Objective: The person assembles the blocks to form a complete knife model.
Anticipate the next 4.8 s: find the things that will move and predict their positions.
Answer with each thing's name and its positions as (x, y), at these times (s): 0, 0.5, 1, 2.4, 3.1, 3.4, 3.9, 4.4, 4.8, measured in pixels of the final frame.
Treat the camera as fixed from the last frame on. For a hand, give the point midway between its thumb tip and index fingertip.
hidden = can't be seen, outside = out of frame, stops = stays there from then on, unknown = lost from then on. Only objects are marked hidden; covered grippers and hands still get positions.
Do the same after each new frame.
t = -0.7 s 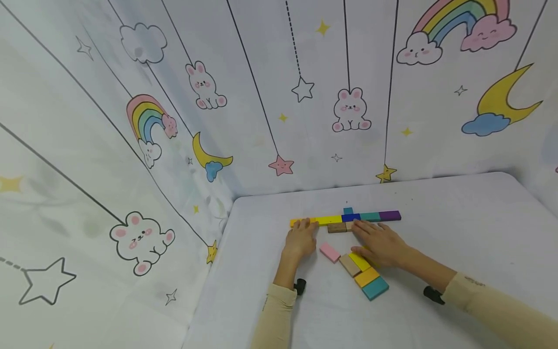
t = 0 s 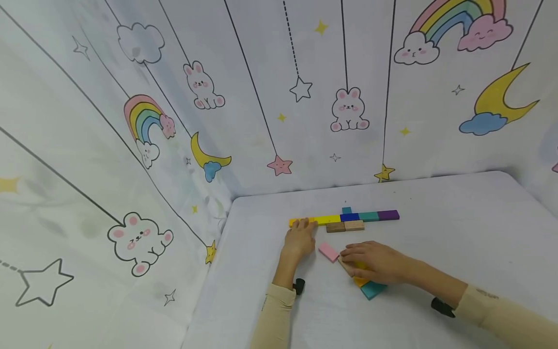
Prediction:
light wooden rectangular block: (347, 266) (354, 256) (358, 251) (372, 239) (373, 232) (373, 230) (372, 225) stops
yellow rectangular block: (360, 264) (365, 261) (367, 258) (371, 256) stops
right hand: (347, 267) (356, 260) (362, 258) (373, 255) (372, 247) (371, 244) (369, 240) stops

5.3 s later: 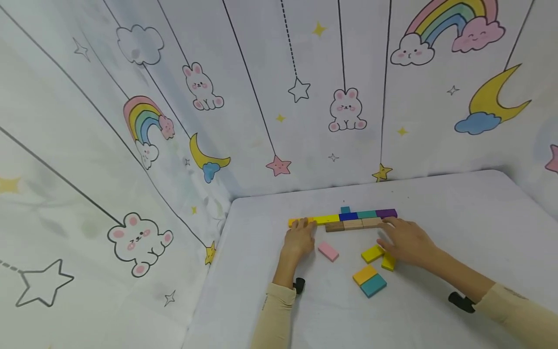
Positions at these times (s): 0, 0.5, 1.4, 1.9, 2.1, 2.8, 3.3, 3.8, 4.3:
small light blue block: hidden (401, 253) (400, 244) (397, 236) (394, 232) (389, 223) stops
right hand: (381, 236) (395, 255) (402, 264) (397, 255) (397, 250) (393, 239) (388, 236) stops

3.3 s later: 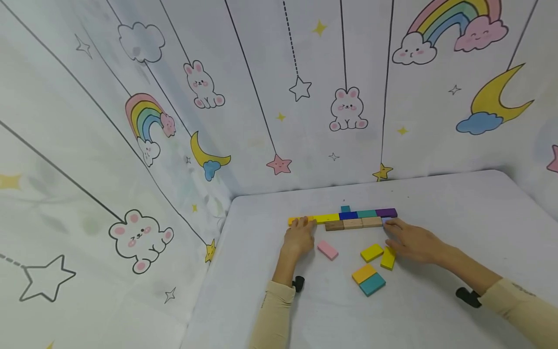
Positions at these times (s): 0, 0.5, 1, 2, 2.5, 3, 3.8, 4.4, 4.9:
yellow rectangular block: (372, 253) (372, 253) (372, 253) (369, 252) (361, 247) (356, 244) (346, 239) (337, 235) (334, 234)
right hand: (387, 236) (387, 235) (386, 234) (378, 267) (370, 263) (364, 260) (353, 255) (344, 252) (340, 249)

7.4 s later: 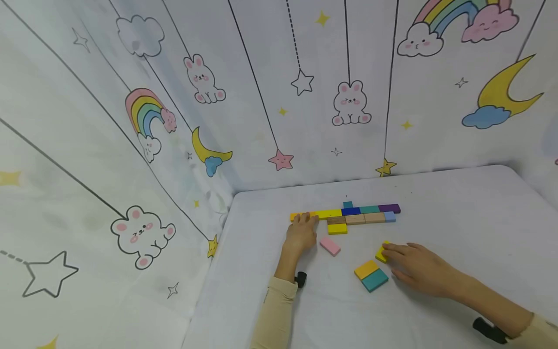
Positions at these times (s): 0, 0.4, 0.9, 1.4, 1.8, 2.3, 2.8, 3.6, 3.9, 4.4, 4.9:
yellow rectangular block: (383, 252) (375, 248) (366, 242) (359, 235) (356, 230) stops
right hand: (389, 265) (383, 259) (375, 256) (368, 249) (364, 245) (360, 241) (360, 241) (358, 240) (357, 240) (360, 242) (367, 268)

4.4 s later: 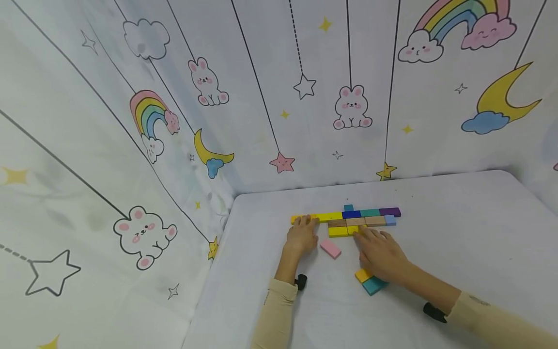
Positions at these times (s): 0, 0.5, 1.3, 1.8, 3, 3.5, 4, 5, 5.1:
orange rectangular block: (363, 275) (363, 275) (363, 269) (369, 261) (380, 242) (379, 236) (376, 231) (372, 230) hidden
right hand: (360, 245) (367, 270) (368, 285) (372, 277) (379, 257) (378, 252) (375, 246) (371, 234) (368, 231)

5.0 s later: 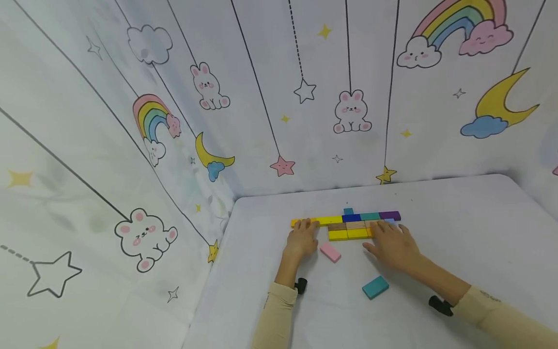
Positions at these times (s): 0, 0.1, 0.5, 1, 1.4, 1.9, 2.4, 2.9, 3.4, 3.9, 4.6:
small teal block: (348, 211) (348, 211) (348, 211) (349, 209) (359, 205) (367, 204) (379, 203) (391, 203) (404, 204) (409, 211) (410, 225)
right hand: (370, 237) (368, 234) (355, 222) (348, 217) (357, 213) (365, 212) (378, 212) (390, 211) (401, 213) (407, 222) (407, 238)

